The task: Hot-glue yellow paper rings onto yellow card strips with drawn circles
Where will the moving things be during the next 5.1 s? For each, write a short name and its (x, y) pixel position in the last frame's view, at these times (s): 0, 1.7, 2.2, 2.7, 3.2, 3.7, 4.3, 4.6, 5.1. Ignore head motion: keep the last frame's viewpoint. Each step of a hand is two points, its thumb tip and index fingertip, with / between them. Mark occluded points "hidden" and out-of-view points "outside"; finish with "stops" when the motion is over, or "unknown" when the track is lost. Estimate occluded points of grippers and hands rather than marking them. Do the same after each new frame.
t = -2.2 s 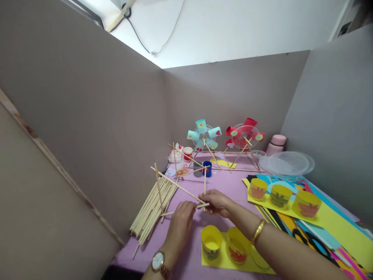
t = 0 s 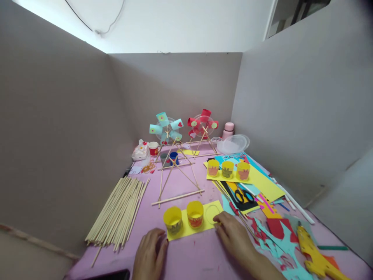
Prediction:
single wooden stick: hidden hidden hidden hidden hidden hidden (158, 153) (169, 152) (171, 155)
left hand: (166, 241)/(165, 236) (151, 196)/(151, 190) (171, 166)/(173, 163) (176, 165)/(176, 168) (176, 163)/(176, 166) (141, 196)/(138, 194) (159, 147)/(158, 150) (171, 145)/(170, 147) (165, 149)/(165, 152)

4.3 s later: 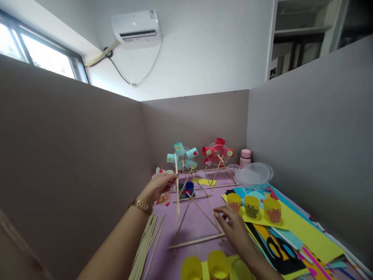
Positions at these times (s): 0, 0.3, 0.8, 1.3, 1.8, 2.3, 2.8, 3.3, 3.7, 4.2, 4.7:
single wooden stick: (177, 184) (188, 182) (189, 186) stops
left hand: (178, 178)/(178, 180) (190, 175)/(188, 177) (184, 179)/(183, 182) (190, 183)/(189, 187) (192, 184)/(191, 187) (192, 184)/(191, 187) (193, 184)/(192, 187) (189, 175)/(187, 172) (193, 179)/(193, 175) stops
right hand: (216, 212)/(212, 212) (226, 215)/(221, 220) (226, 217)/(221, 222) (223, 222)/(218, 228) (223, 223)/(218, 230) stops

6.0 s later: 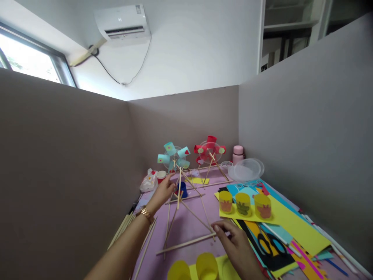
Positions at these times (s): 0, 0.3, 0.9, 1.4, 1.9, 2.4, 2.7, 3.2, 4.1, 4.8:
single wooden stick: (180, 188) (180, 188) (180, 188) (180, 188) (180, 188) (180, 189) (176, 186) (148, 193) (141, 229) (141, 229)
left hand: (179, 183)/(179, 179) (176, 201)/(179, 198) (184, 202)/(184, 205) (185, 202)/(184, 206) (185, 202)/(185, 205) (179, 205)/(183, 191) (176, 192)/(181, 187) (145, 214)/(151, 207) (187, 205)/(188, 207) (187, 205)/(189, 210)
right hand: (214, 225)/(210, 230) (209, 224)/(205, 228) (176, 206)/(178, 206) (175, 204)/(176, 207) (175, 205)/(177, 209) (175, 205)/(177, 209) (175, 204)/(177, 207) (176, 204)/(177, 206) stops

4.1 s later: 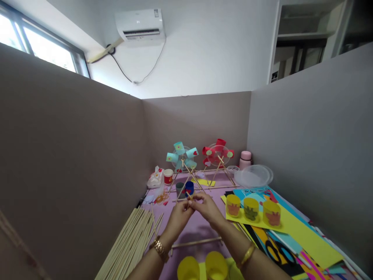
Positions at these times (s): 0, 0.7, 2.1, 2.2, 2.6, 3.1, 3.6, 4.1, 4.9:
left hand: (197, 203)/(198, 206) (197, 203)/(198, 208) (197, 203)/(198, 209) (197, 203)/(198, 208) (197, 202)/(197, 210) (197, 202)/(199, 207) (198, 203)/(198, 204) (193, 199)/(193, 191) (192, 201)/(194, 191)
right hand: (188, 200)/(188, 200) (187, 198)/(187, 201) (189, 196)/(188, 199) (189, 196)/(188, 200) (188, 197)/(188, 200) (190, 198)/(191, 204) (196, 207)/(196, 201) (194, 201)/(190, 198) (191, 199)/(190, 199)

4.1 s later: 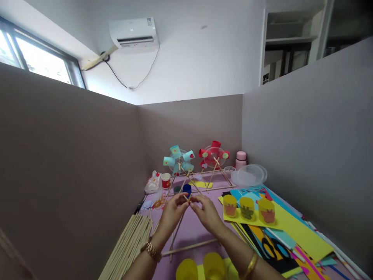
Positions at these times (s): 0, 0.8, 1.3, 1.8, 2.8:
left hand: (190, 201)/(190, 194) (189, 203)/(191, 194) (190, 204)/(189, 194) (166, 223)/(167, 213) (168, 200)/(167, 204)
right hand: (191, 204)/(187, 201) (188, 202)/(187, 202) (189, 202)/(187, 203) (226, 214)/(221, 211) (242, 267)/(238, 267)

